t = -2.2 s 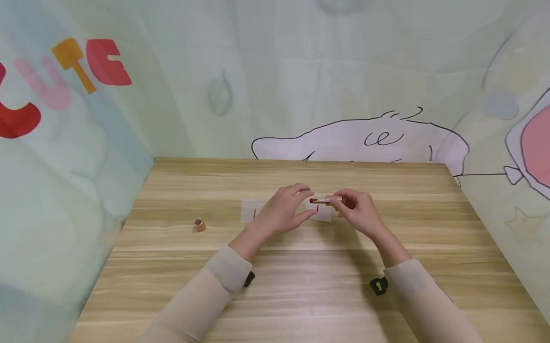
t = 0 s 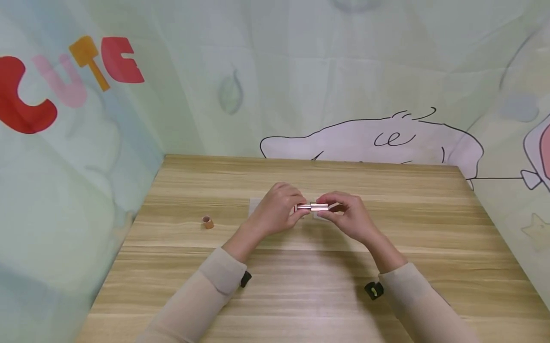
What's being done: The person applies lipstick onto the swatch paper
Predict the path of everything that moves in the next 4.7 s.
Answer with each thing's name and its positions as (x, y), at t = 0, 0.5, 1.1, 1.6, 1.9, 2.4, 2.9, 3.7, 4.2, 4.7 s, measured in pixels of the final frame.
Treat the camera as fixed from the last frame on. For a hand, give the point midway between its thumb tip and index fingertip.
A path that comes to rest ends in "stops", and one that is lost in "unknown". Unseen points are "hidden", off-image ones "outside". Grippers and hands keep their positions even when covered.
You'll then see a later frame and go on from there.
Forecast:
rose-gold lipstick tube: (315, 207) (315, 209) (319, 207) (324, 204) (325, 203) (329, 199) (330, 194) (316, 201) (311, 204) (303, 207)
rose-gold lipstick cap: (207, 222) (207, 222) (207, 222) (207, 222) (205, 223) (208, 205) (233, 194) (289, 203) (294, 205) (287, 204)
left hand: (297, 209) (285, 208) (240, 209) (207, 216) (203, 223) (208, 201) (229, 194) (280, 195) (289, 199) (280, 200)
right hand: (305, 208) (305, 210) (310, 208) (313, 205) (315, 205) (319, 200) (321, 195) (307, 203) (297, 207) (293, 209)

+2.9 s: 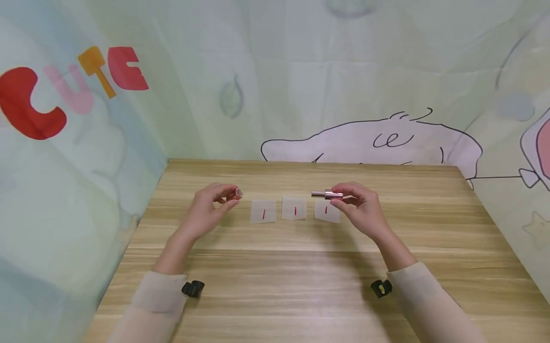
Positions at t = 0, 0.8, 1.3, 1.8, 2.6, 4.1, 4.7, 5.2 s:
rose-gold lipstick tube: (329, 194) (315, 201) (310, 204) (303, 207) (299, 213) (352, 213) (358, 212) (359, 214)
rose-gold lipstick cap: (234, 194) (288, 203) (292, 204) (286, 203) (297, 203) (353, 203) (360, 203) (361, 205)
left hand: (230, 196) (280, 196) (288, 200) (280, 200) (291, 201) (347, 205) (353, 204) (353, 207)
right hand: (320, 196) (307, 203) (297, 207) (293, 209) (297, 210) (338, 210) (344, 210) (345, 211)

